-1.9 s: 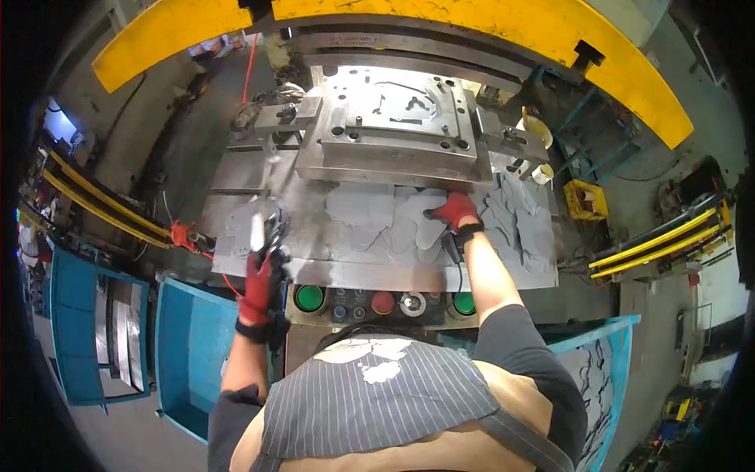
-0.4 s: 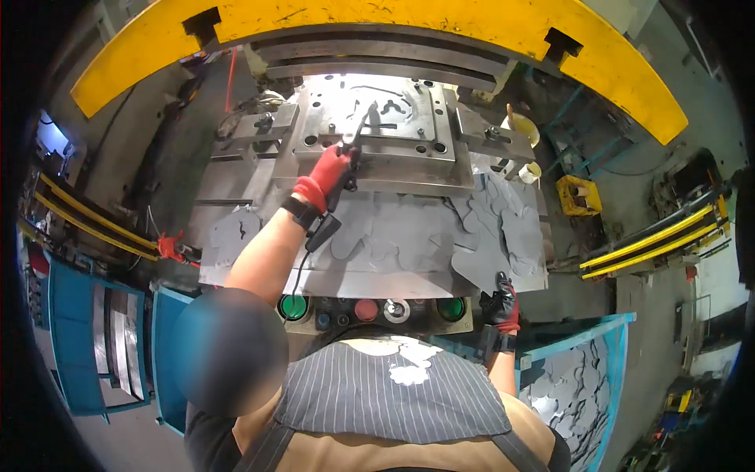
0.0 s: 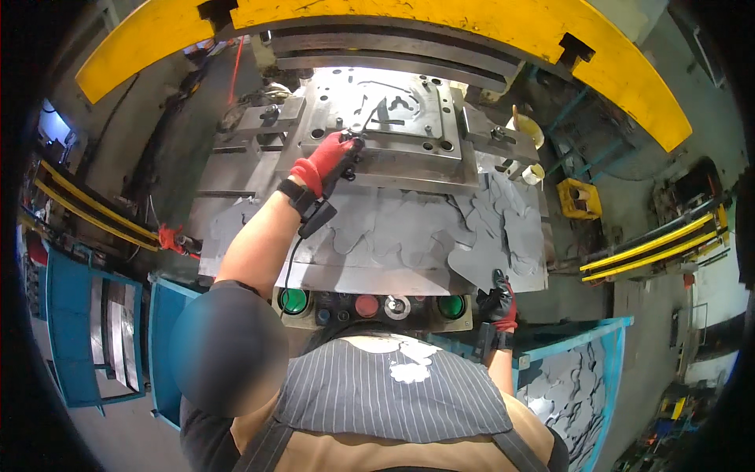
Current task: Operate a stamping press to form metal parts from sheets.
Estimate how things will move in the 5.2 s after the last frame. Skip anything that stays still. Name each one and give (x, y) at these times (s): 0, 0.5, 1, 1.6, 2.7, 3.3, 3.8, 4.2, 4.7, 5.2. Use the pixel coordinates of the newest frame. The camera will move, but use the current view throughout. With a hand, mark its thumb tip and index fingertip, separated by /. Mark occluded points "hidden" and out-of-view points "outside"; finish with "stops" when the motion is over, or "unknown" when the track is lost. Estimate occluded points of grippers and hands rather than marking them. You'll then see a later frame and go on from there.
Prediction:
metal gripping pliers: (368, 123) (381, 113) (375, 93) (253, 231) (327, 218) (298, 226) (212, 265) (209, 245) (207, 224) (199, 260)
grey shaped metal plate: (387, 106) (391, 101) (389, 89) (257, 207) (236, 211) stops
grey shaped metal plate: (477, 261) (479, 260) (489, 266) (473, 258) (371, 285) (350, 266) (388, 250) (400, 243) (413, 179) (401, 101)
left hand: (361, 139)/(362, 146) (376, 127)/(372, 128) (382, 112)/(378, 119) (261, 261)/(264, 258) (340, 278)/(343, 253) (303, 293)/(312, 273) (236, 268)/(245, 264) (236, 246)/(239, 239) (231, 226)/(232, 223) (221, 273)/(221, 264)
right hand: (499, 277)/(495, 272) (499, 281)/(497, 273) (508, 283)/(503, 279) (485, 283)/(487, 275) (398, 298)/(392, 267) (391, 267)/(387, 255) (422, 263)/(414, 257) (429, 271)/(421, 257) (456, 205)/(442, 193) (421, 95)/(424, 98)

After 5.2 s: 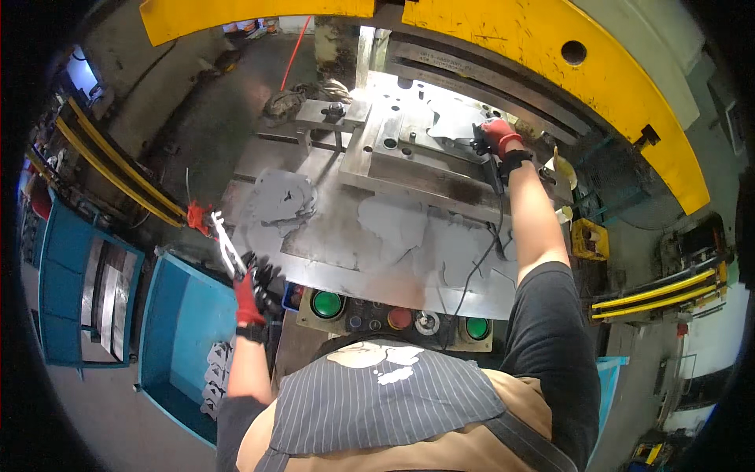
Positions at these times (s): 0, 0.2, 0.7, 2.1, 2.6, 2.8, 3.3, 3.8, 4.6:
metal gripping pliers: (229, 249) (211, 279) (217, 252) hidden (198, 302) (240, 240) (444, 135) (447, 142) (438, 116)
left hand: (252, 267)/(251, 256) (237, 293)/(235, 282) (245, 269)/(245, 257) (313, 298)/(310, 294) (226, 295)/(230, 296) (258, 275)/(265, 272) (435, 158)/(434, 159) (442, 157)/(438, 157) (438, 136)/(435, 143)
right hand: (477, 124)/(479, 127) (469, 129)/(479, 127) (483, 192)/(497, 174) (478, 326)/(477, 322) (491, 279)/(487, 255) (478, 260)/(461, 243) (473, 262)/(462, 244) (474, 277)/(473, 252) (475, 272)/(477, 252)

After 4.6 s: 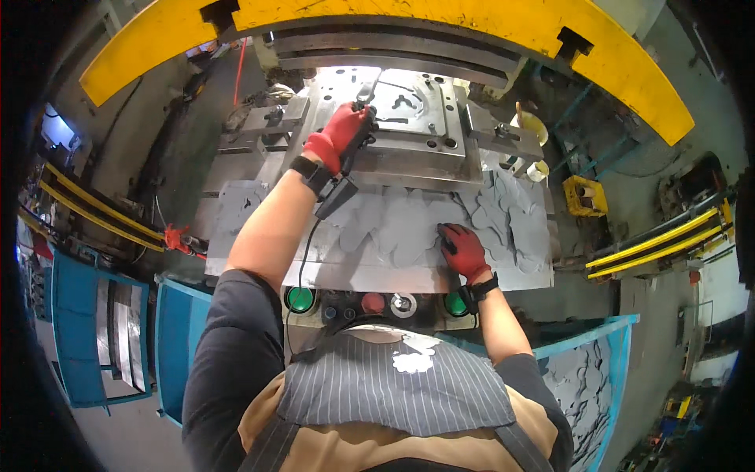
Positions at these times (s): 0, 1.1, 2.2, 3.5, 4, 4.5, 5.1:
metal gripping pliers: (367, 93) (370, 112) (404, 114) (241, 210) (231, 222) (281, 231) (309, 237)
grey shaped metal plate: (395, 103) (395, 103) (396, 100) (237, 199) stops
grey shaped metal plate: hidden hidden hidden hidden hidden (412, 245) (395, 237)
left hand: (370, 114)/(370, 121) (362, 129)/(365, 135) (383, 140)/(386, 140) (234, 241)/(237, 242) (228, 243)/(231, 255) (291, 257)/(295, 254) (329, 268)/(324, 248)
right hand: (444, 246)/(443, 225) (451, 258)/(454, 239) (449, 255)/(452, 236) (258, 222)/(258, 216) (422, 230)/(427, 215) (430, 255)/(418, 232) (425, 237)/(412, 221)

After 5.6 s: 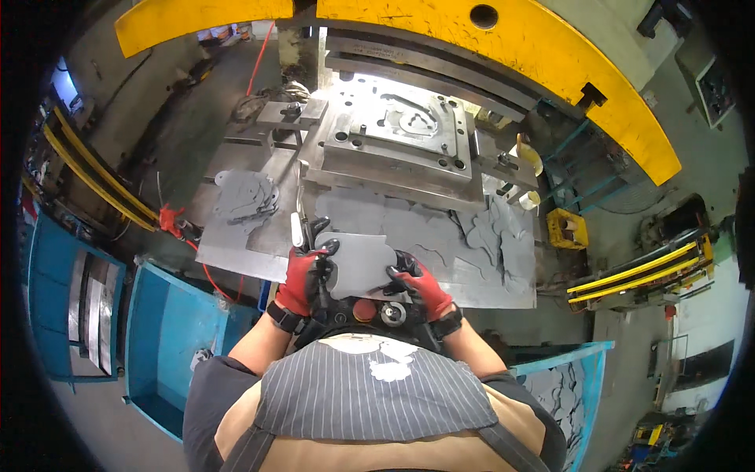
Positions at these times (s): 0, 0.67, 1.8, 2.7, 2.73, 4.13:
metal gripping pliers: (298, 217) (243, 239) hidden hidden hidden (388, 126)
grey shaped metal plate: (356, 262) (404, 113) (409, 117) stops
left hand: (327, 253)/(327, 229) (272, 274)/(271, 263) (267, 303)/(268, 302) (283, 292)/(280, 291) (282, 292)/(279, 291) (386, 147)/(382, 149)
right hand: (400, 273)/(394, 253) (433, 114)/(439, 116) (463, 329)/(464, 321) (451, 316)/(449, 314) (451, 316)/(448, 314) (492, 294)/(485, 286)

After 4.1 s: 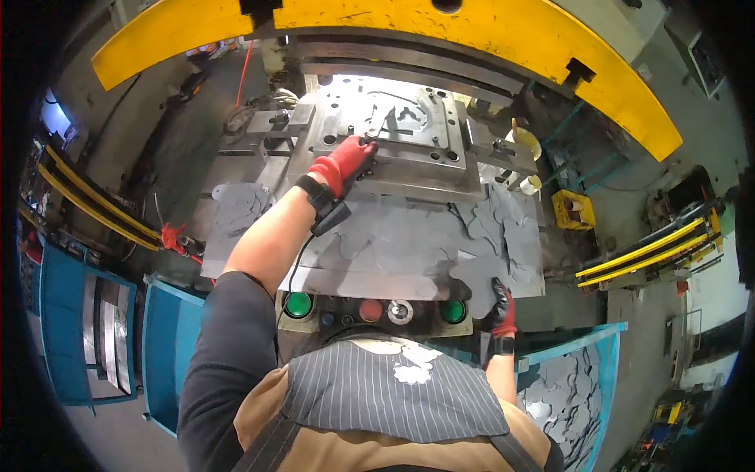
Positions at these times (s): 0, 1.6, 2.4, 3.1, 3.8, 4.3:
metal gripping pliers: (376, 124) (376, 119) (404, 128) (366, 141) (239, 219) (237, 219)
grey shaped metal plate: (396, 113) (396, 113) (387, 113) (360, 110) (237, 207) (233, 208)
grey shaped metal plate: (478, 278) (482, 276) (476, 274) (480, 273) (445, 263) (431, 259)
left hand: (376, 146)/(373, 148) (375, 138)/(374, 145) (398, 146)/(396, 147) (356, 161)/(362, 156) (233, 239)/(239, 246) (238, 241)/(240, 245)
right hand: (498, 285)/(490, 278) (497, 289)/(492, 277) (489, 287)/(487, 276) (488, 287)/(484, 275) (462, 268)/(454, 259) (441, 275)/(443, 257)

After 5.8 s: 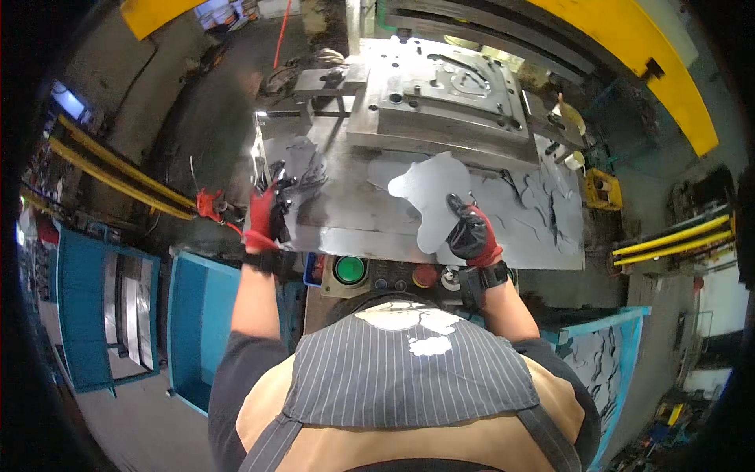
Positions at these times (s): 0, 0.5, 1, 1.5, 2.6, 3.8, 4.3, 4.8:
metal gripping pliers: (260, 153) (392, 190) (322, 166) (273, 223) (255, 255) hidden hidden (231, 234)
grey shaped metal plate: (432, 196) (419, 261) (412, 197) (456, 82) (449, 78) stops
left hand: (279, 184)/(285, 174) (398, 227)/(411, 215) (353, 203)/(359, 187) (308, 247)/(301, 229) (285, 260)/(292, 256) (334, 272)/(327, 265) (329, 269)/(324, 267) (269, 261)/(275, 251)
right hand: (459, 205)/(446, 195) (459, 248)/(457, 226) (475, 196)/(467, 176) (480, 70)/(483, 74) (526, 291)/(523, 283) (503, 278)/(498, 275) (503, 278)/(500, 275) (495, 279)/(498, 273)

